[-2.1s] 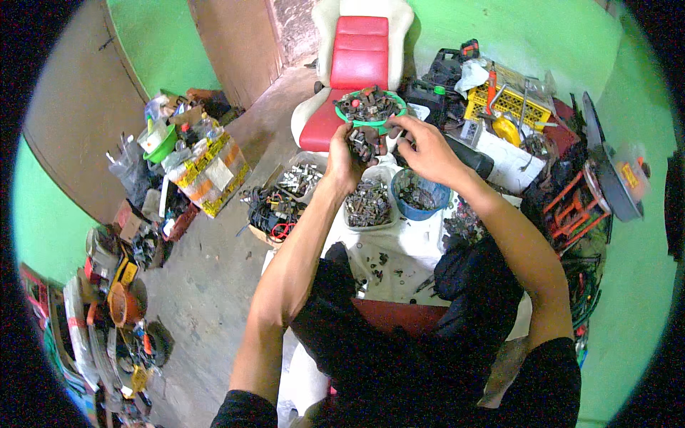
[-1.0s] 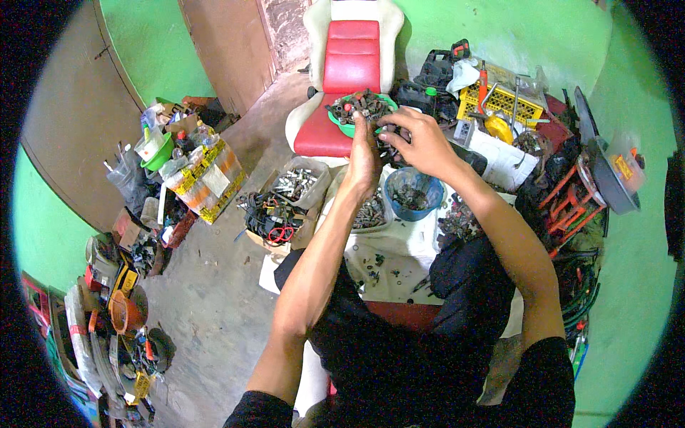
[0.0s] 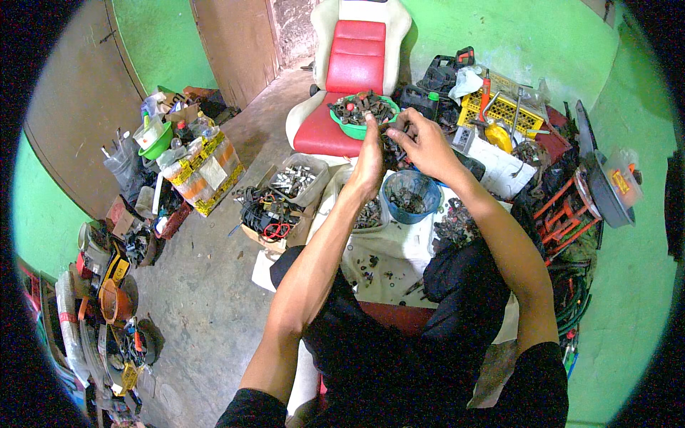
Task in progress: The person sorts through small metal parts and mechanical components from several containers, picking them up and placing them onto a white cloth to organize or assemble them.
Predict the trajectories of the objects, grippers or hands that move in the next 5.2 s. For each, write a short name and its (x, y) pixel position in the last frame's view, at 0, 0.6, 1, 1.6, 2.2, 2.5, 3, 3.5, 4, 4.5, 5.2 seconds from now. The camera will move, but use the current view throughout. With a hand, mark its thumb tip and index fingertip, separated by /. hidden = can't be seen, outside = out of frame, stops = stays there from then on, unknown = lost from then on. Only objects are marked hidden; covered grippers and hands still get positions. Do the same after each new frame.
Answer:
handful of small dark metal parts: (393, 152) (394, 146) (391, 151) (392, 156) (395, 156) (392, 150) (382, 143) (380, 143) (384, 142) (381, 142) (377, 138)
left hand: (370, 114)/(404, 119) (364, 114)/(402, 123) (359, 112)/(401, 124) (364, 113)/(406, 131) (365, 115)/(408, 137) (353, 118)/(397, 126) (344, 120)/(389, 114) (341, 118)/(388, 114) (342, 117)/(383, 112) stops
right hand: (392, 133)/(397, 121) (414, 107)/(405, 119) (397, 136)/(398, 128) (400, 146)/(393, 135) (417, 113)/(408, 121) (423, 115)/(411, 121) (396, 163)/(387, 153) (392, 151)/(387, 142) (424, 116)/(412, 121) (390, 149)/(390, 134) (388, 145)/(388, 137)

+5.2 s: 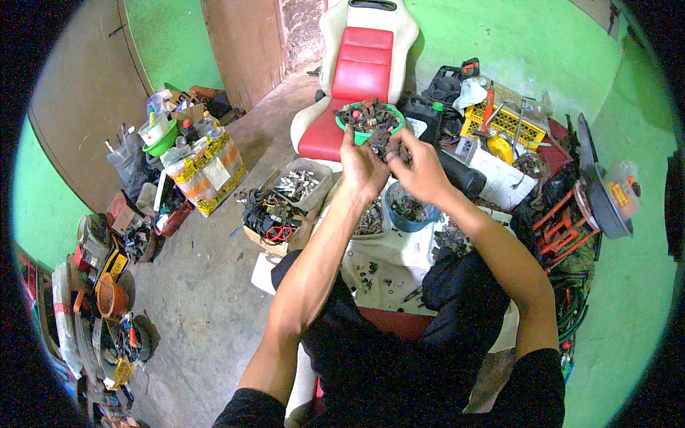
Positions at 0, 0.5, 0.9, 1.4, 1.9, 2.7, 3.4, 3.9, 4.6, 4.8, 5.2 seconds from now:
handful of small dark metal parts: (382, 147) (356, 148) (363, 146) (376, 147) (378, 149) (380, 146) (378, 151) (384, 154) (386, 152) (382, 150) (375, 151)
left hand: (345, 124)/(387, 119) (330, 128)/(357, 123) (330, 122)/(361, 116) (342, 120)/(381, 120) (351, 128)/(384, 127) (355, 124)/(386, 118) (351, 125)/(383, 122) (355, 125)/(385, 124) (354, 126)/(389, 126) (353, 128)/(383, 122) (356, 130)/(379, 127)
right hand: (393, 154)/(393, 146) (380, 207)/(380, 207) (387, 150)/(389, 142) (387, 147)/(386, 134) (395, 137)/(391, 131) (386, 150)/(396, 136) (389, 148)/(392, 140) (401, 142)/(398, 148) (429, 126)/(425, 136) (428, 126)/(423, 133) (388, 158)/(392, 142)

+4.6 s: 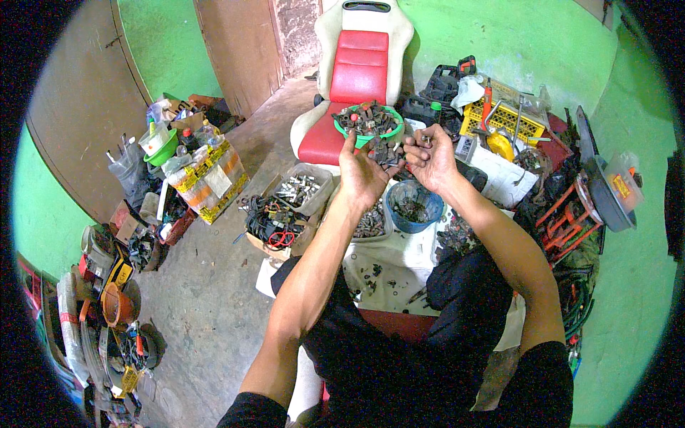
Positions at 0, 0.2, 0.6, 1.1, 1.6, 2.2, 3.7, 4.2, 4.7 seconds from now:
handful of small dark metal parts: (384, 154) (380, 152) (373, 154) (376, 156) (379, 161) (362, 165) (367, 147) (370, 159) (367, 161)
left hand: (351, 130)/(386, 128) (351, 131)/(380, 125) (353, 134)/(376, 129) (365, 133)/(381, 131) (366, 131)/(384, 140) (347, 148)/(358, 147) (351, 127)/(380, 121) (356, 136)/(382, 137) (349, 142)/(371, 140)
right hand: (426, 127)/(422, 136) (425, 126)/(421, 134) (386, 161)/(389, 144) (381, 170)/(384, 155) (410, 130)/(399, 143) (383, 190)/(371, 190) (376, 162)/(384, 141) (374, 174)/(374, 158) (376, 170)/(372, 155)

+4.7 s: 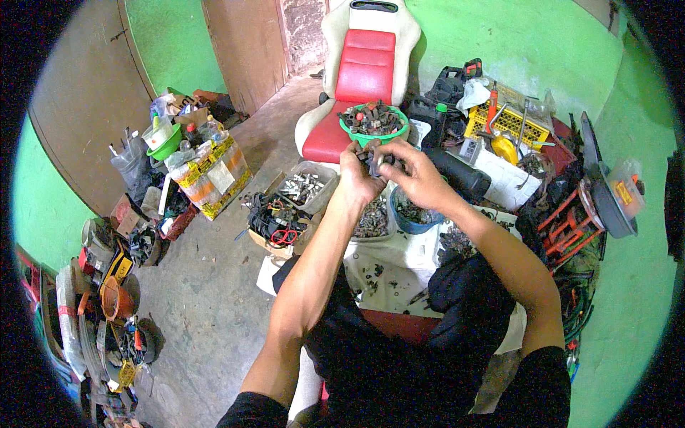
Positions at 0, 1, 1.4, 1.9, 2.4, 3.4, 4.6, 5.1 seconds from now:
handful of small dark metal parts: (370, 160) (384, 162) (385, 167) (387, 167) (380, 166) stops
left hand: (353, 142)/(375, 140) (359, 132)/(398, 140) (363, 135)/(398, 147) (361, 135)/(391, 150) (370, 135)/(392, 140) (379, 139)/(391, 142) (379, 143)/(389, 145) (384, 148)/(393, 151)
right hand: (380, 170)/(377, 155) (387, 166)/(391, 144) (388, 158)/(383, 149) (416, 129)/(406, 131) (392, 173)/(387, 150) (397, 176)/(388, 164) (387, 155)/(393, 159) (399, 152)/(394, 163)

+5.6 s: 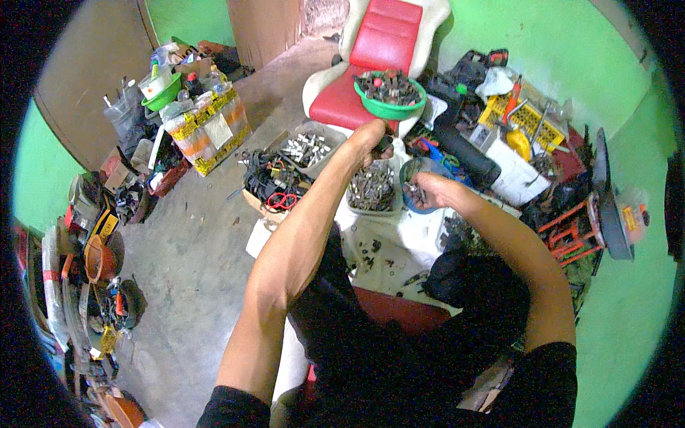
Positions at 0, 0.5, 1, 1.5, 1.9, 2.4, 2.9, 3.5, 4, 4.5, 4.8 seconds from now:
pile of mixed nuts, bolts and metal parts: (462, 233) (462, 233) (462, 233) (501, 231) (502, 228) (499, 226) stops
long silver wrench: hidden hidden hidden (486, 221) (486, 221) (486, 221) (486, 221) (486, 221) (486, 221) (499, 222) (514, 218)
left hand: (386, 126)/(387, 132) (391, 177)/(386, 172) (443, 210)/(446, 206) (455, 233)/(464, 226) (457, 239)/(467, 225) (456, 238)/(461, 220) (452, 257)/(453, 221) (457, 236)/(460, 219) (463, 242)/(468, 222) (456, 231)/(451, 219) (448, 229)/(442, 217)
right hand: (403, 178)/(399, 183) (397, 175)/(397, 173) (486, 237)/(484, 231) (474, 255)/(471, 241) (458, 261)/(464, 239) (459, 255)/(463, 240) (462, 226)/(460, 218) (479, 241)/(482, 221) (476, 241)/(479, 224) (467, 245)/(468, 226) (459, 243)/(455, 221)

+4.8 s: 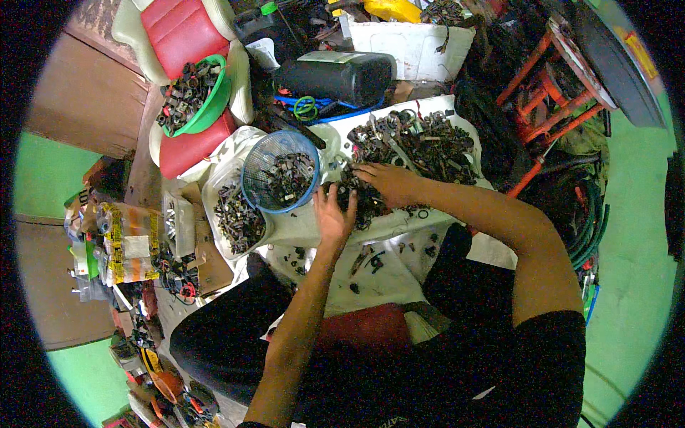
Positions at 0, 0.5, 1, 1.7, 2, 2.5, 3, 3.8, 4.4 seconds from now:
left hand: (353, 195)/(337, 184) (344, 196)/(333, 191) (356, 208)/(342, 201) (349, 219)/(339, 209) (344, 210)/(330, 201) (374, 217)/(358, 193) (358, 175)/(351, 152) (379, 169)/(367, 148) (375, 145)/(370, 138)
right hand: (383, 197)/(360, 174) (386, 218)/(376, 194) (369, 175)/(373, 169) (365, 224)/(343, 191) (369, 221)/(345, 191) (384, 176)/(387, 150) (381, 151)/(391, 129) (403, 120)/(409, 121) (398, 111)/(402, 114)

